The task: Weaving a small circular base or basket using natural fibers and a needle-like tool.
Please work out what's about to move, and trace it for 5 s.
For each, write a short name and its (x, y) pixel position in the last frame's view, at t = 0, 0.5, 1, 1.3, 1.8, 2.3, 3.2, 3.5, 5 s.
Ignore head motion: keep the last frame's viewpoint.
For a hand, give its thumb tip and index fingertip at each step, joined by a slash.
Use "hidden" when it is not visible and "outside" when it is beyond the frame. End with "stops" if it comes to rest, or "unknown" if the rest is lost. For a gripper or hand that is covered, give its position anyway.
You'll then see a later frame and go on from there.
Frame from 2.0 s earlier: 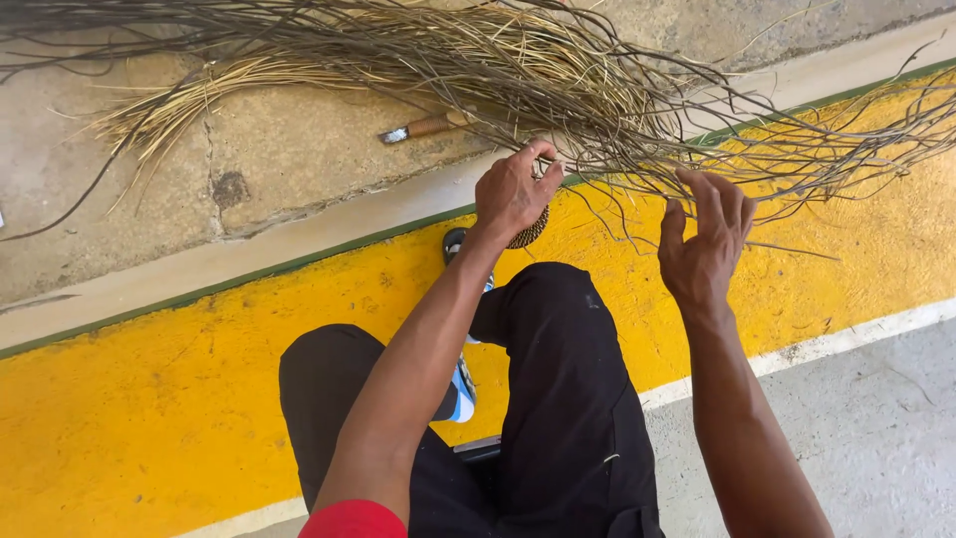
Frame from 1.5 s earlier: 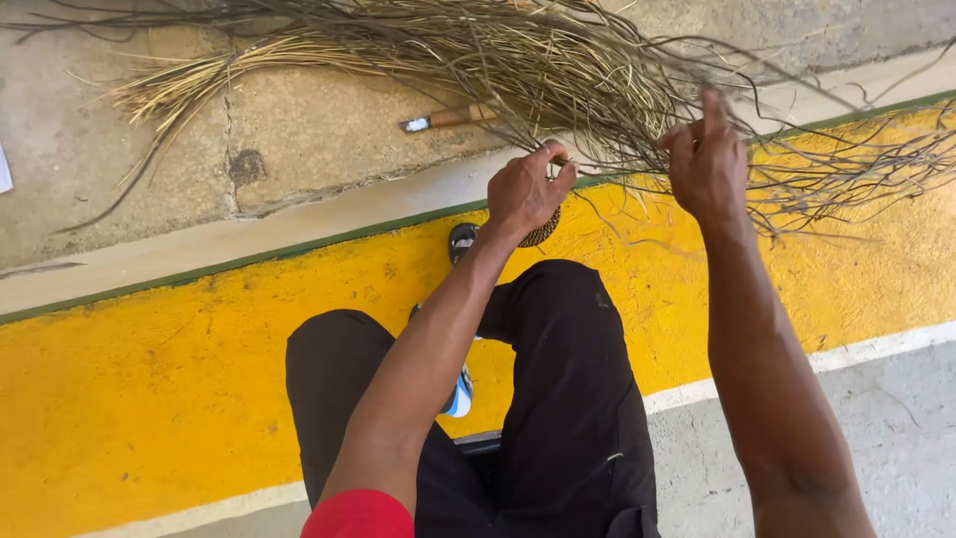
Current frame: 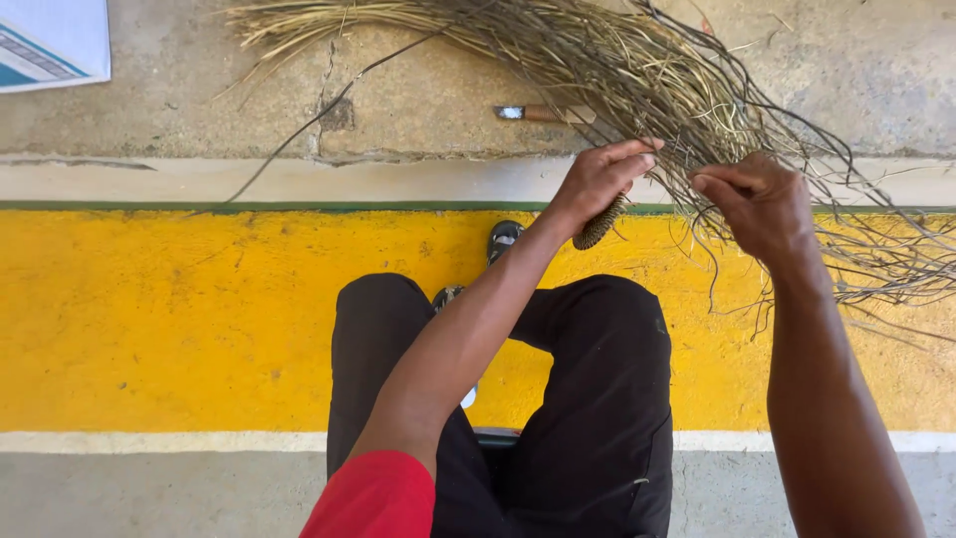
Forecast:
small round woven base: (599, 221) (593, 216) (595, 218) (598, 209) (594, 200) (586, 205) (452, 140) (566, 180) (601, 135)
bundle of dark fibers: (635, 105) (635, 103) (612, 104) (633, 91) (629, 61) (622, 86) (698, 61) (641, 35) (664, 53)
left hand: (653, 165)/(654, 152) (633, 153)/(639, 166) (632, 154)/(636, 165) (638, 146)/(643, 157) (638, 137)/(640, 150) (628, 141)/(632, 153) (476, 63)/(480, 80) (601, 117)/(608, 139) (644, 56)/(649, 58)
right hand: (697, 185)/(700, 176) (705, 178)/(707, 163) (746, 158)/(734, 154) (711, 179)/(701, 155) (741, 84)/(719, 56) (723, 5)/(725, 38) (808, 128)/(784, 124) (670, 199)/(703, 150) (943, 230)/(896, 217)

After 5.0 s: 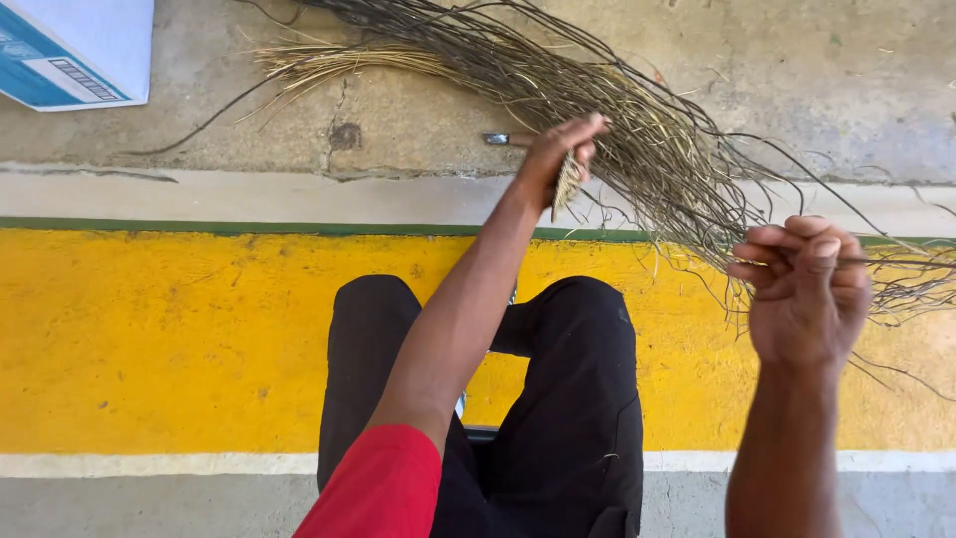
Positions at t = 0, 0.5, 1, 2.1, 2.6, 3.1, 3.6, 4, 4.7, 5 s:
small round woven base: (566, 185) (577, 235) (587, 225) (572, 225) (562, 224) (556, 224) (543, 199) (519, 167) (520, 156) (515, 145)
bundle of dark fibers: (612, 120) (629, 132) (621, 130) (624, 131) (611, 126) (602, 128) (603, 121) (579, 104) (598, 144) (599, 132)
left hand: (597, 122)/(602, 126) (609, 169)/(621, 177) (616, 164)/(628, 152) (594, 160)/(619, 149) (596, 169)/(601, 171) (592, 156)/(586, 177) (583, 139)/(576, 142) (555, 109)/(557, 102) (571, 108)/(554, 113) (572, 96)/(548, 106)
right hand: (831, 247)/(797, 240) (770, 280)/(737, 267) (757, 270)/(727, 261) (748, 288)/(725, 273) (770, 271)/(740, 264) (769, 243)/(750, 240) (812, 275)/(780, 259) (904, 222)/(878, 214) (860, 224)/(852, 212) (718, 286)/(683, 280)

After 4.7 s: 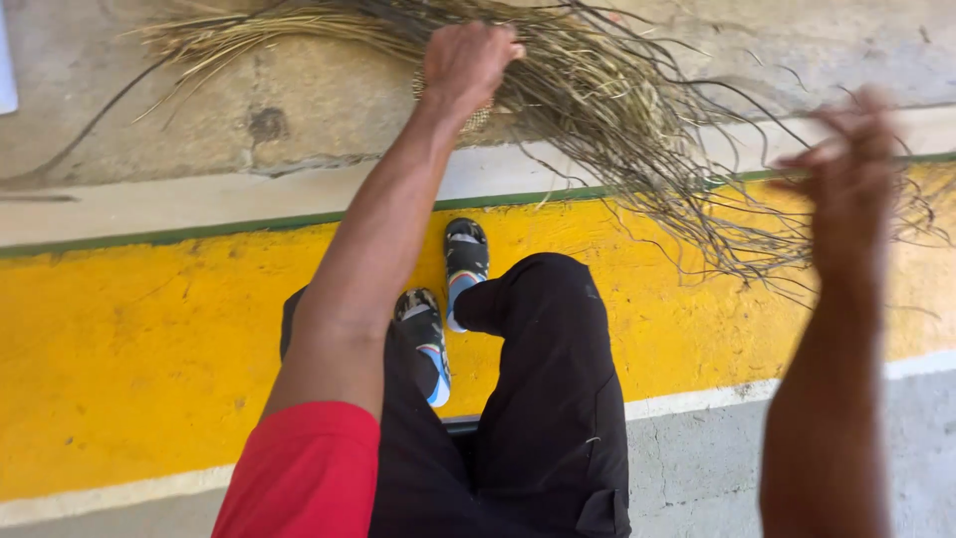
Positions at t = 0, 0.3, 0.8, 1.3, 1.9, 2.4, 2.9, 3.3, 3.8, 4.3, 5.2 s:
small round woven base: (469, 111) (460, 100) (426, 79) (462, 88) (476, 101) (421, 77) (409, 409) (432, 493) (430, 509) stops
bundle of dark fibers: (553, 87) (552, 73) (630, 2) (603, 10) stops
long dark fiber strand: hidden hidden (790, 86) (717, 139) (705, 116) (626, 218) (545, 323) (478, 410) (464, 389) (407, 384) (370, 333)
wooden-handled knife: (468, 110) (468, 110) (468, 110) (468, 110) (468, 110) (468, 110) (468, 110) (468, 110) (468, 110) (468, 110) (547, 197)
left hand: (517, 49)/(500, 57) (516, 36)/(492, 50) outside (514, 26)/(513, 27) (525, 47)/(522, 46) (447, 8)/(444, 6) (472, 339)/(442, 337) (470, 462)/(469, 408) (414, 511)/(393, 473) (359, 450)/(373, 430) (325, 410)/(360, 384)
right hand: (833, 150)/(824, 136) (690, 228)/(655, 225) outside (673, 40)/(645, 62) (640, 90)/(619, 93) unknown

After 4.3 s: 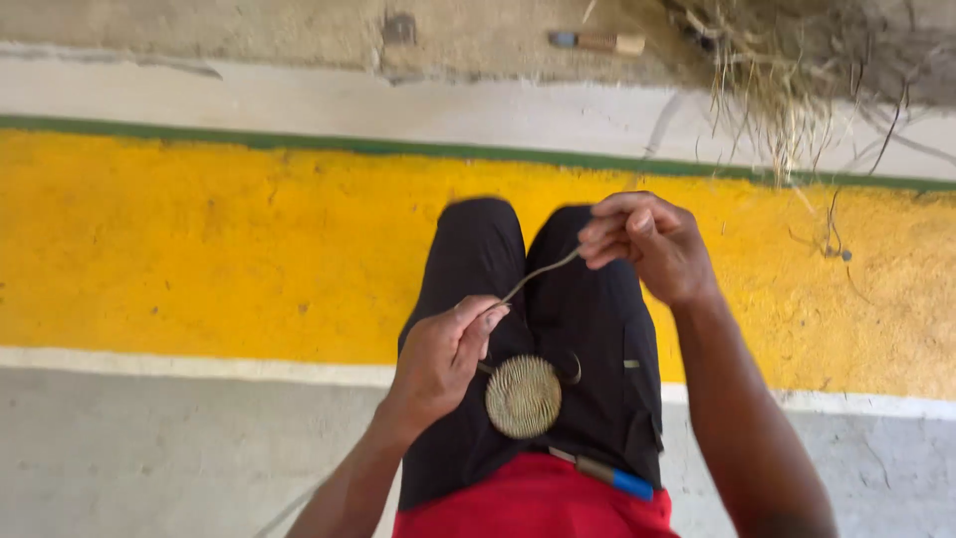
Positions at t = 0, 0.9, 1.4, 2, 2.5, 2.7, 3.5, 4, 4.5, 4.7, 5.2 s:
long dark fiber strand: (538, 272) (526, 210) (657, 348) (643, 363) (655, 371) (662, 376) (656, 380) (648, 384) (628, 369) (628, 355) (648, 361)
wooden-handled knife: (596, 42) (688, 134) (631, 408) (624, 430) (632, 431) (642, 431) (639, 432) (630, 432) (699, 373) (690, 392) (629, 407)
left hand: (494, 314)/(500, 306) (475, 269)/(499, 261) (588, 403)/(595, 390) (581, 416)/(589, 406) (594, 430)/(595, 429) (603, 435)/(607, 434) (596, 434)/(600, 421) (596, 437)/(598, 425) (573, 434)/(576, 414) (584, 416)/(590, 404) (592, 417)/(601, 416)
right hand: (647, 205)/(611, 208) (690, 157)/(699, 148) (614, 409)/(627, 386) (602, 432)/(615, 405) (608, 435)/(622, 406) (617, 433)/(639, 407) (619, 434)/(632, 411) (605, 436)/(619, 411) (697, 377)/(694, 372) (677, 395)/(682, 383) (606, 405)/(622, 388)

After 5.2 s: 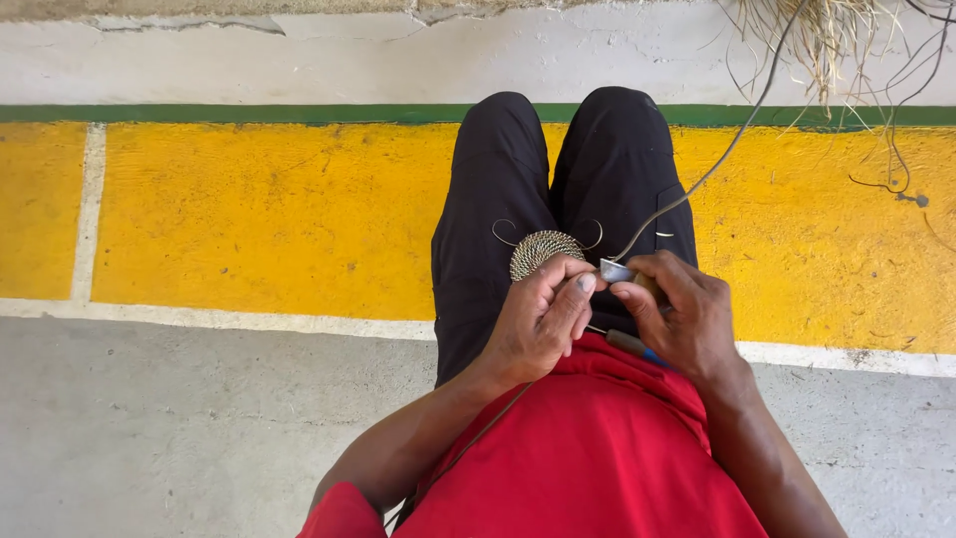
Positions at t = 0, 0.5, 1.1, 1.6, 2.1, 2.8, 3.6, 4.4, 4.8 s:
long dark fiber strand: (647, 223) (658, 257) (640, 230) (637, 223) (661, 218) (658, 231) (657, 243) (630, 224) (580, 208)
wooden-handled knife: (630, 276) (772, 227) (889, 209) (654, 266) (627, 261) (625, 279) (638, 285) (615, 272) (770, 202)
left hand: (589, 277)/(602, 288) (629, 279)/(634, 283) (406, 308)/(406, 310) (596, 318)/(589, 298) (581, 281)/(590, 291) (580, 296)/(590, 312) (574, 315)/(582, 327) (567, 292)/(580, 281) (522, 284)/(536, 267)
right hand: (611, 285)/(629, 270) (733, 205)/(713, 231) (899, 167)/(867, 183) (613, 255)/(602, 276) (601, 269)/(630, 249) (598, 296)/(630, 266) (615, 310)/(652, 277) (592, 289)/(611, 264) (752, 219)/(747, 228)

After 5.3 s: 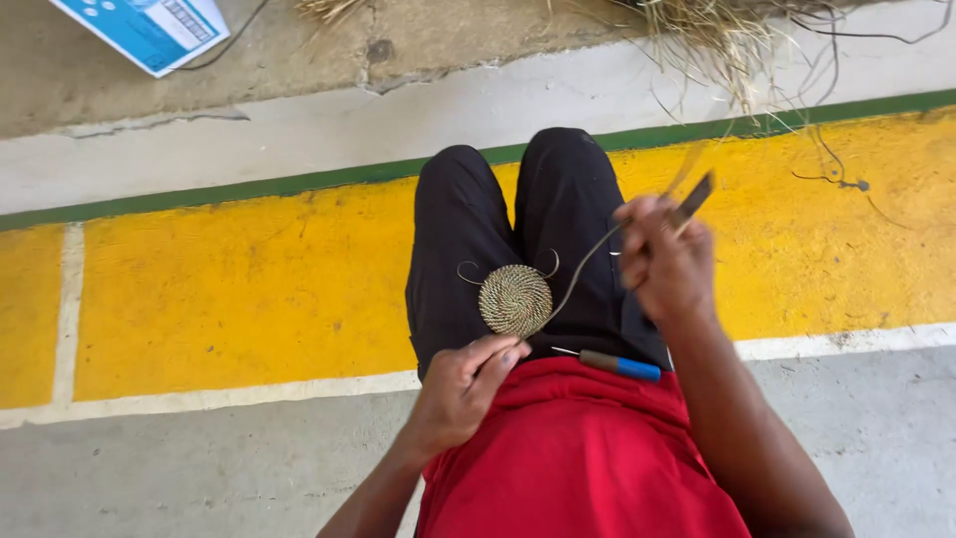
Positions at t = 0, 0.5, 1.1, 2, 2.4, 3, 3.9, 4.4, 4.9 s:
long dark fiber strand: (580, 269) (575, 236) (589, 240) (552, 244) (563, 252) (564, 253) (580, 249) (577, 251) (579, 307)
wooden-handled knife: (683, 214) (610, 282) (575, 293) (657, 237) (572, 302) (600, 301) (602, 278) (607, 270) (663, 243)
left hand: (511, 351)/(521, 337) (556, 302)/(556, 293) (541, 311)/(556, 327) (515, 318)/(535, 323) (533, 329)/(546, 323) (537, 332)/(538, 310) (550, 332)/(547, 314) (542, 338)/(546, 320) (538, 360)/(550, 357)
right hand: (639, 211)/(621, 228) (571, 278)/(580, 291) (556, 311)/(571, 278) (660, 250)/(664, 249) (553, 318)/(575, 293) (559, 305)/(565, 298) (564, 279)/(551, 263) (568, 276)/(550, 267) (616, 244)/(600, 234)

